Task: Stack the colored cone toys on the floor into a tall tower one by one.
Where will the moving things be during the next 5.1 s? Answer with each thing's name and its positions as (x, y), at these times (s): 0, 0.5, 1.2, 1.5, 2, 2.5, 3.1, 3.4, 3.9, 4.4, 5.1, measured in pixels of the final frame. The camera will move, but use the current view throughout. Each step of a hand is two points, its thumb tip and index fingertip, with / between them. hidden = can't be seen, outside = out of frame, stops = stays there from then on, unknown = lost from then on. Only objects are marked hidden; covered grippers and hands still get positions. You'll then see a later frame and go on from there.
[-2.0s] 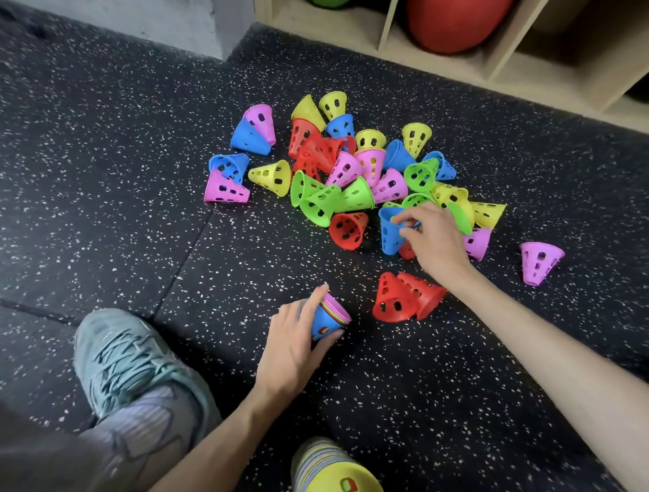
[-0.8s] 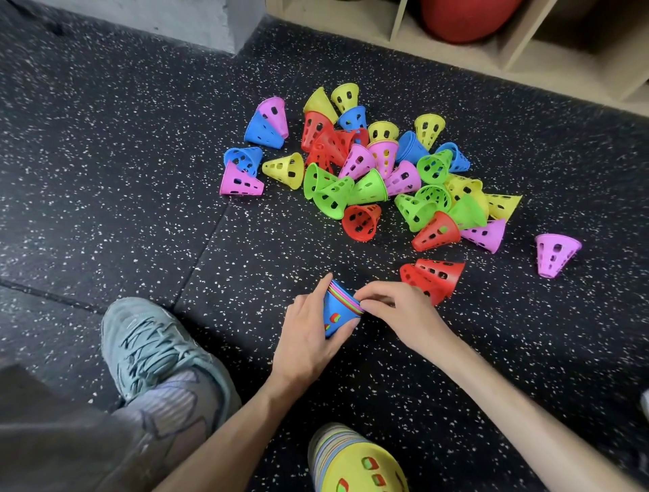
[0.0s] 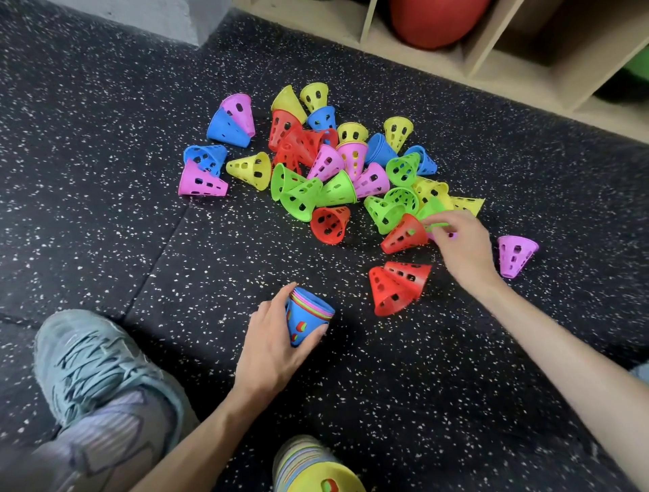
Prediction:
nested cone stack with blue outer cone: (306, 315) (307, 314) (347, 283) (411, 405) hidden outside outside outside outside outside hidden
green perforated cone: (433, 213) (440, 225) (555, 269) hidden hidden hidden hidden hidden hidden hidden hidden
left hand: (321, 324)/(288, 281) (321, 324)/(289, 280) (386, 325)/(362, 219) (468, 482)/(475, 296) unknown
right hand: (435, 230)/(418, 223) (445, 234)/(434, 221) (562, 253)/(568, 194) (590, 402)/(648, 341) unknown

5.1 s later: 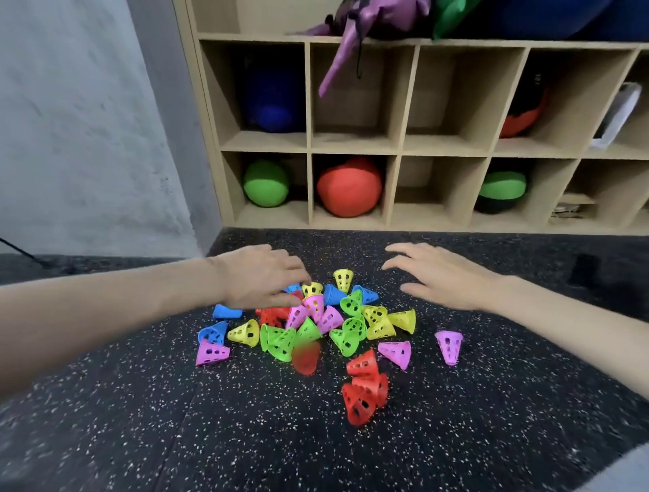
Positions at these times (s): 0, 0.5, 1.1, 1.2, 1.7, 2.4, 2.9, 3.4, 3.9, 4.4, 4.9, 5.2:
green perforated cone: (282, 344) (282, 344) (282, 344) (282, 345) (278, 364) (305, 393) (308, 404) (322, 412) (331, 411) (331, 419) (322, 414) (321, 414)
red perforated cone: (358, 404) (358, 404) (358, 404) (358, 404) (358, 404) (358, 404) (353, 399) (349, 402) (348, 409) (347, 416) (336, 410) (336, 410)
red perforated cone: (363, 364) (363, 364) (360, 360) (363, 357) (363, 354) (356, 346) stops
left hand: (305, 304)/(313, 278) (278, 357)/(279, 336) (288, 359)/(284, 343) (288, 359)/(284, 350) (279, 360)/(275, 342) (299, 388)/(293, 380) (300, 405)/(294, 397) (312, 415)/(305, 408) (321, 416)/(317, 406) (322, 423)/(321, 406) (314, 417)/(311, 405) (315, 421)/(310, 408)
right hand: (401, 287)/(383, 265) (387, 350)/(373, 333) (368, 376)/(360, 358) (369, 378)/(361, 360) (371, 369)/(365, 344) (377, 364)/(367, 350) (365, 395)/(358, 387) (358, 398)/(356, 382) (349, 405)/(343, 393) (351, 406)/(344, 398) (400, 365)/(394, 353) (396, 365)/(390, 350)

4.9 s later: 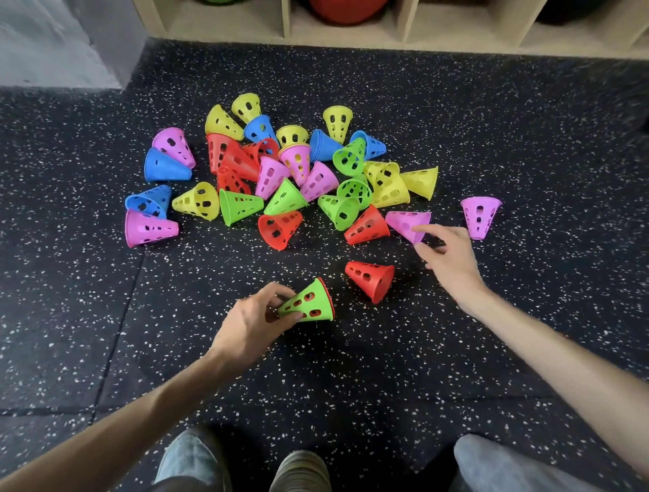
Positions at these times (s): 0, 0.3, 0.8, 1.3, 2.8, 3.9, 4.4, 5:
green perforated cone: (309, 302) (309, 303) (305, 300) (306, 290) (310, 284) (311, 275) (312, 275) (301, 296)
red perforated cone: (328, 297) (327, 298) (315, 286) (317, 278) (327, 269) (332, 263) (332, 264) (311, 285)
pink perforated cone: (409, 224) (408, 223) (405, 232) (364, 234) (326, 271) hidden hidden hidden
pink perforated cone: (149, 228) (149, 228) (149, 228) (149, 228) (149, 228) (189, 249) (269, 328) (282, 313)
left hand: (300, 312)/(295, 297) (300, 316)/(293, 301) (303, 318)/(286, 308) (301, 309)/(288, 298) (281, 292)/(282, 282) (170, 244)/(177, 231) (269, 319)/(278, 308) (295, 325)/(275, 281)
right hand: (418, 244)/(412, 228) (411, 243)/(404, 223) (425, 234)/(414, 217) (389, 239)/(385, 213) (331, 290)/(324, 262) (330, 280)/(324, 255) (331, 279)/(327, 255) (318, 304)/(306, 281)

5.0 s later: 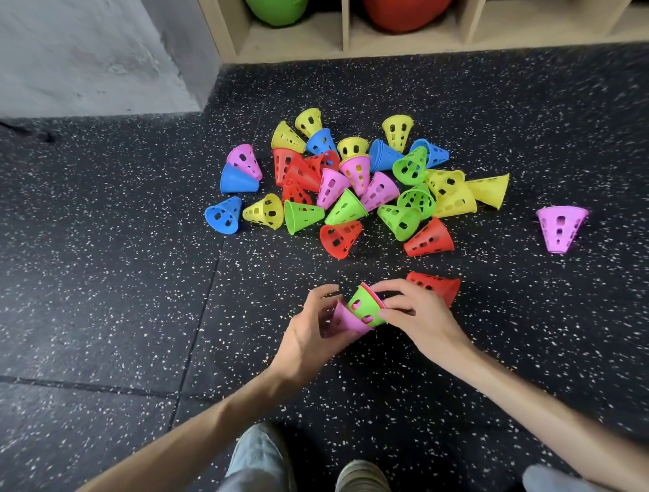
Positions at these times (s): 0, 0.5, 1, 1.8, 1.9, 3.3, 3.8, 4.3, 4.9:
pink perforated cone: (346, 322) (359, 310) (352, 294) (360, 295) (364, 297) (380, 298) (384, 298) (383, 301) (372, 262)
yellow perforated cone: (455, 201) (455, 201) (455, 201) (451, 214) (438, 222) (391, 282) (392, 279) (389, 282) (378, 249)
left hand: (358, 334)/(338, 289) (369, 318)/(360, 276) (361, 309)/(352, 272) (367, 306)/(356, 271) (370, 306)/(358, 271) (389, 304)/(379, 264) (389, 304)/(376, 265) (389, 306)/(372, 268) (380, 270)/(363, 236)
right hand: (382, 315)/(370, 291) (384, 309)/(369, 290) (469, 222)/(456, 208) (474, 211)/(461, 195) (461, 222)/(452, 201) (395, 302)/(381, 273) (494, 251)/(479, 237) (555, 239)/(542, 215) (478, 193)/(463, 173)

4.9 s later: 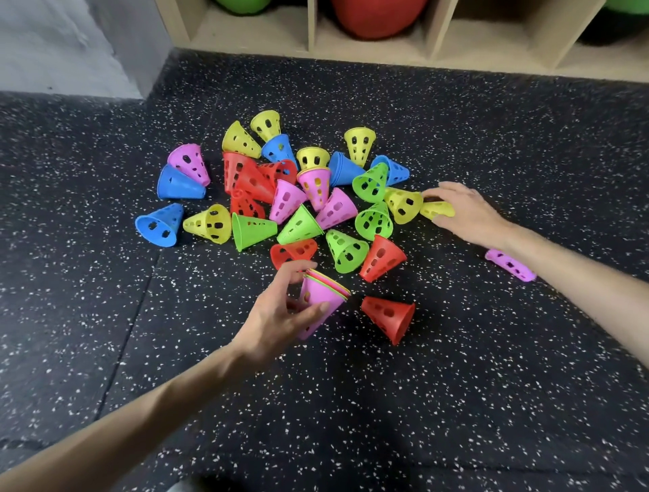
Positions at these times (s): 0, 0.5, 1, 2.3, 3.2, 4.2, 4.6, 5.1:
pink perforated cone: (319, 300) (308, 302) (311, 299) (306, 396) outside outside outside outside
yellow perforated cone: (330, 280) (316, 274) (317, 269) hidden hidden hidden hidden hidden
blue perforated cone: (391, 170) (391, 170) (390, 170) (385, 419) hidden hidden hidden hidden
left hand: (330, 305)/(314, 264) (313, 297)/(300, 266) (313, 291)/(300, 260) outside/(327, 415) unknown
right hand: (436, 219)/(422, 196) (422, 193)/(389, 162) (407, 182)/(393, 177) outside/(395, 480) outside outside outside (385, 400)/(371, 355)

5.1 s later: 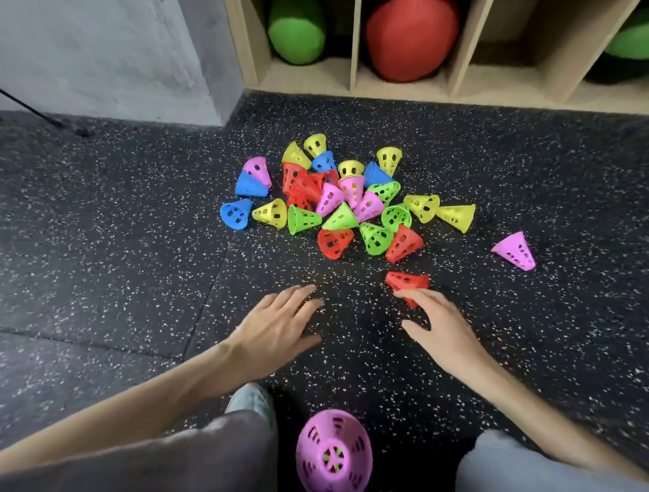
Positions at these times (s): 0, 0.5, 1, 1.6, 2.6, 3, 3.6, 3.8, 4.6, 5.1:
red perforated cone: (408, 285) (403, 280) (337, 298) (308, 299) (319, 284) (320, 281) (354, 287) (359, 296) (358, 297) (349, 272)
green perforated cone: (375, 238) (375, 238) (375, 238) (375, 238) (351, 263) (333, 271) (363, 282) (369, 292) (365, 291) (359, 267)
pink perforated cone: (515, 251) (515, 251) (515, 251) (515, 251) (515, 251) (515, 251) (515, 251) (515, 251) (457, 244) (362, 261)
left hand: (322, 334)/(317, 297) (307, 347)/(301, 321) (343, 316)/(338, 278) (315, 310)/(304, 284) (325, 293)/(314, 269) (321, 293)/(313, 268) (352, 304)/(341, 278) (363, 315)/(348, 290) (365, 315)/(345, 291) (357, 287)/(338, 270)
right hand: (401, 323)/(392, 293) (409, 295)/(397, 273) (358, 301)/(352, 266) (362, 263)/(361, 229) (369, 258)/(361, 251) (343, 276)/(336, 260) (377, 279)/(365, 267) (447, 255)/(433, 250) (473, 240)/(472, 238) (378, 274)/(374, 278)

